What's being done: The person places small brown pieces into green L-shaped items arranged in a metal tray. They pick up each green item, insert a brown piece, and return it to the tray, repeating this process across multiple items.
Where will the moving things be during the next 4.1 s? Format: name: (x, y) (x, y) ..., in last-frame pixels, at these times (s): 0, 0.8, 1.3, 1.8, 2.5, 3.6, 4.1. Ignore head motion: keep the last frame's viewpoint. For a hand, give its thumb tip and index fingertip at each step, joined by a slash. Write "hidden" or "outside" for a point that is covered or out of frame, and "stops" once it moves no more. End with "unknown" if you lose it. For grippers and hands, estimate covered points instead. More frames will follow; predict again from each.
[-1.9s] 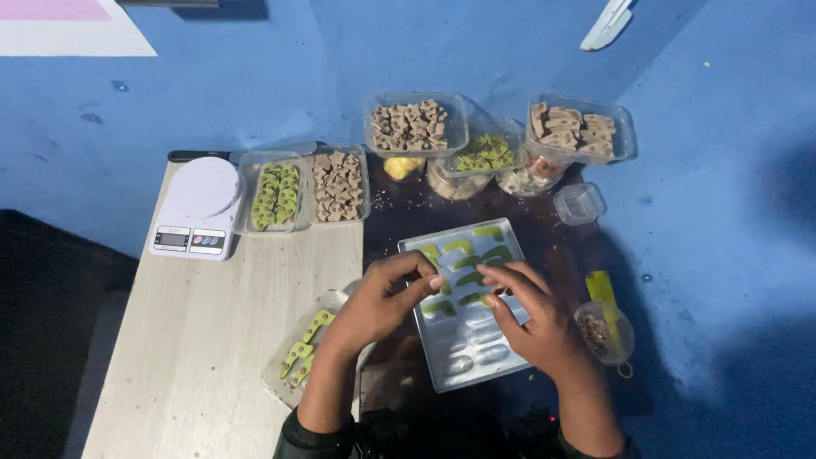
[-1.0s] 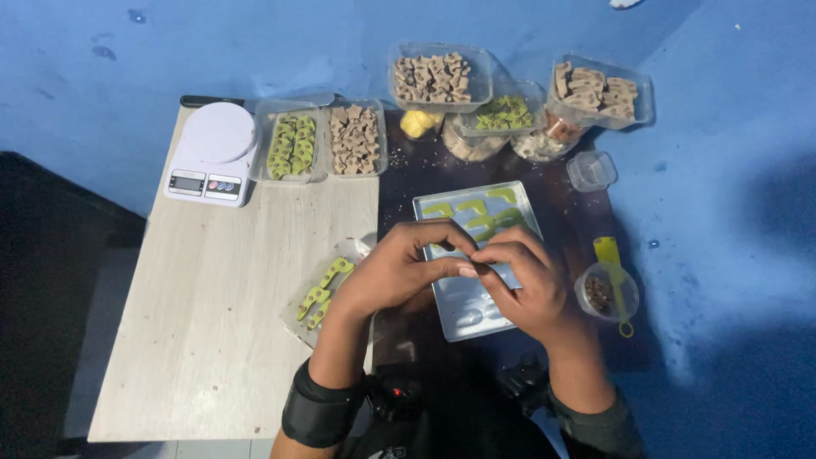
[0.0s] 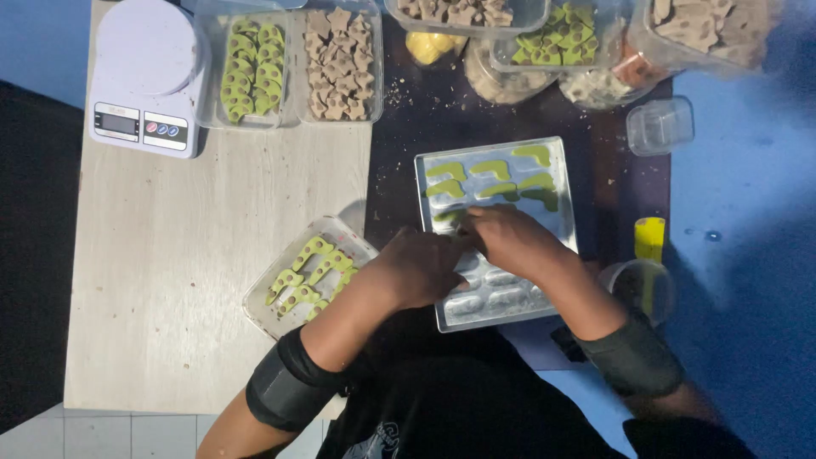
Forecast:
left hand: (463, 285)/(469, 246) (446, 293)/(436, 267) (448, 296)/(442, 265) (453, 281)/(465, 242) (456, 270)/(469, 243) (452, 278)/(465, 236) (455, 258)/(460, 231)
right hand: (486, 239)/(464, 228) (469, 241)/(449, 224) (478, 246)/(456, 232) (485, 256)/(474, 223) (516, 316)/(528, 271) (512, 314)/(528, 268) (510, 312)/(527, 266)

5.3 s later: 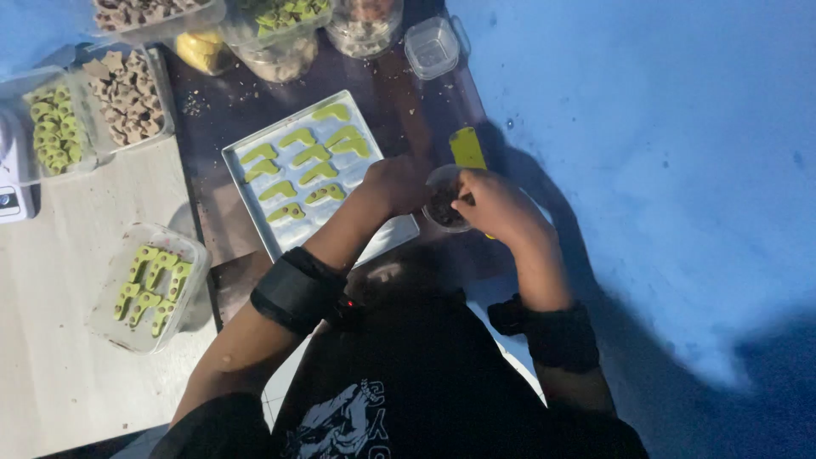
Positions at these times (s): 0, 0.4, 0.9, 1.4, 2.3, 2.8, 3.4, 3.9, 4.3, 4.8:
right hand: (455, 204)/(463, 186) (451, 203)/(457, 194) (445, 202)/(449, 191) (440, 205)/(439, 195) (439, 205)/(439, 200) (434, 210)/(433, 202) (436, 212)/(434, 207) (434, 213)/(439, 204) (430, 210)/(444, 203) (433, 208)/(449, 208)

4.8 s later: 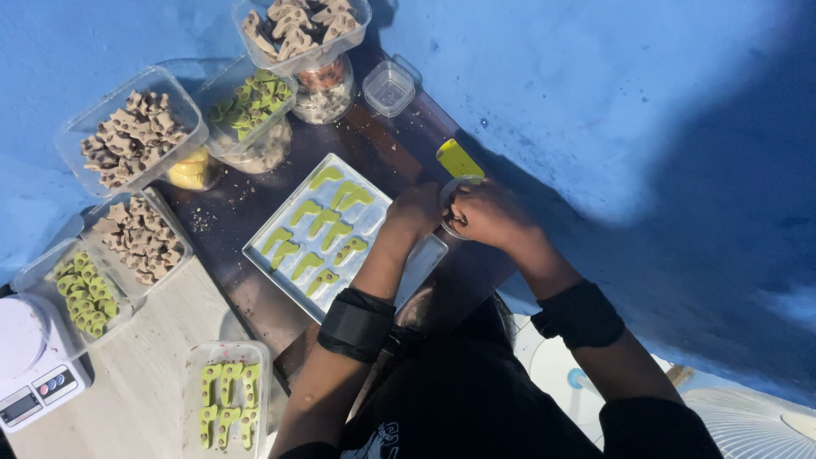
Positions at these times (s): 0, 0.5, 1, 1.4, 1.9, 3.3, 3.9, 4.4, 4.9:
right hand: (450, 223)/(465, 217) (452, 222)/(463, 216) (463, 220)/(454, 214) (470, 222)/(466, 218) (467, 222)/(463, 218) (459, 220)/(463, 211) (462, 221)/(463, 218) (458, 225)/(454, 218) (456, 221)/(459, 219)

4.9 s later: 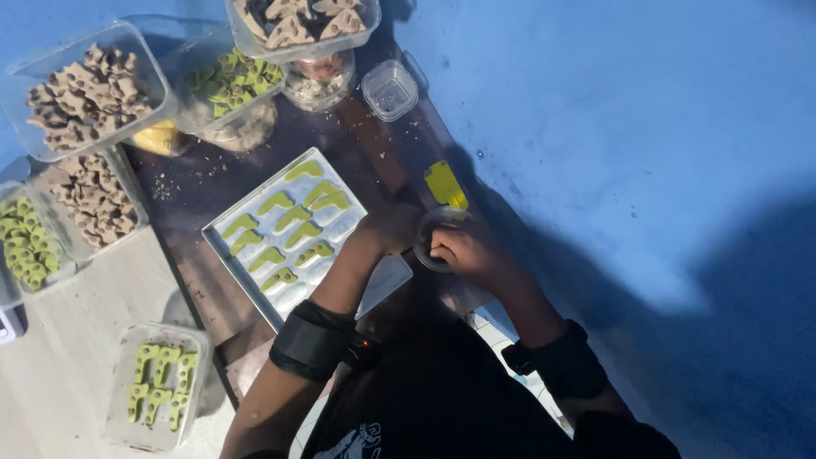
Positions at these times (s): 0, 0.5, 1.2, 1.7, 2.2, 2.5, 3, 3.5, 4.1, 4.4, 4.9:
pinch of brown chocolate chips: hidden (451, 220) (419, 211) (347, 220) (384, 237) (398, 226) (416, 205) (434, 196) (412, 198) (371, 207) (204, 252)
left hand: (414, 235)/(417, 229) (418, 217)/(419, 205) (419, 247)/(403, 225) (320, 259)/(301, 245) (369, 256)/(374, 236) (386, 245)/(386, 220) (410, 222)/(398, 199) (428, 213)/(420, 203) (420, 216)/(400, 204) (377, 223)/(356, 212) (221, 267)/(179, 268)
right hand: (430, 252)/(434, 249) (454, 225)/(457, 213) (435, 206)/(438, 209) (361, 208)/(362, 208) (419, 230)/(411, 206) (433, 216)/(432, 188) (461, 243)/(440, 188) (474, 242)/(451, 185) (468, 240)/(438, 180) (430, 242)/(406, 173) (333, 259)/(291, 212)

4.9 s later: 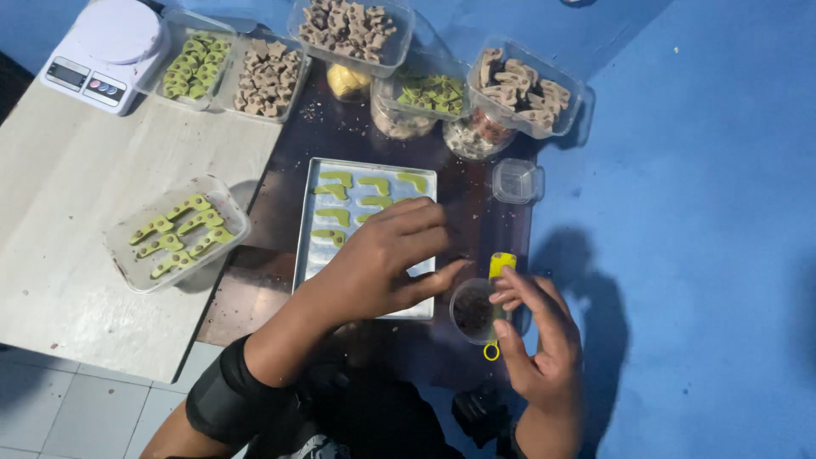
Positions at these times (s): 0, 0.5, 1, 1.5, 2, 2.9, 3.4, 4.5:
pinch of brown chocolate chips: (460, 258) (390, 253) (308, 226) (276, 229) (249, 227) (410, 262) (484, 280) (336, 207)
left hand: (459, 273)/(437, 254) (377, 267)/(381, 246) (302, 237)/(300, 218) (269, 240)/(272, 226) (250, 236)/(227, 236) (407, 282)/(407, 257) (482, 292)/(477, 270) (337, 211)/(340, 208)
right hand: (497, 318)/(507, 272) (391, 264)/(405, 248) (343, 260)/(346, 232) (314, 258)/(313, 227) (285, 257)/(287, 229) (419, 281)/(419, 248) (490, 296)/(486, 269) (341, 263)/(329, 204)

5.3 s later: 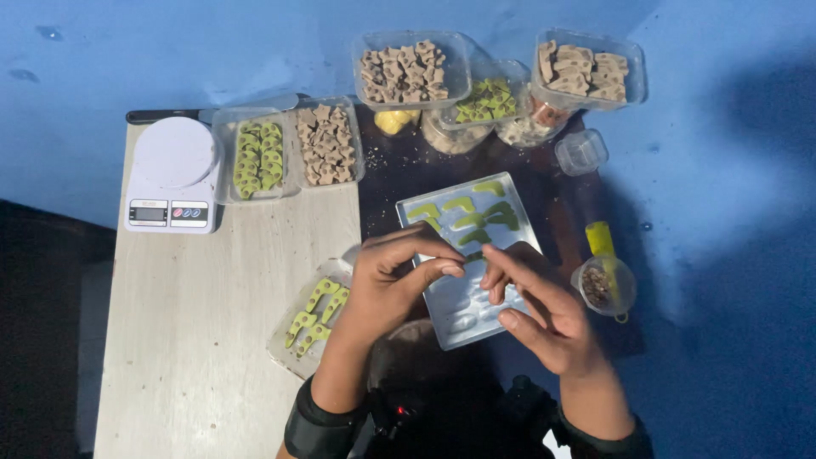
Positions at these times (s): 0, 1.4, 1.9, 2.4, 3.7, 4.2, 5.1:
pinch of brown chocolate chips: (462, 264) (734, 281) (766, 300) (780, 308) (751, 283) (586, 280) (509, 296)
left hand: (455, 266)/(456, 260) (723, 284)/(727, 273) (756, 304)/(763, 290) (771, 314)/(776, 301) (730, 294)/(746, 283) (589, 292)/(590, 281) (513, 309)/(506, 293)
right hand: (501, 318)/(487, 252) (681, 310)/(694, 278) (747, 321)/(765, 287) (760, 321)/(779, 287) (749, 311)/(776, 288) (581, 290)/(599, 272) (512, 302)/(512, 286)

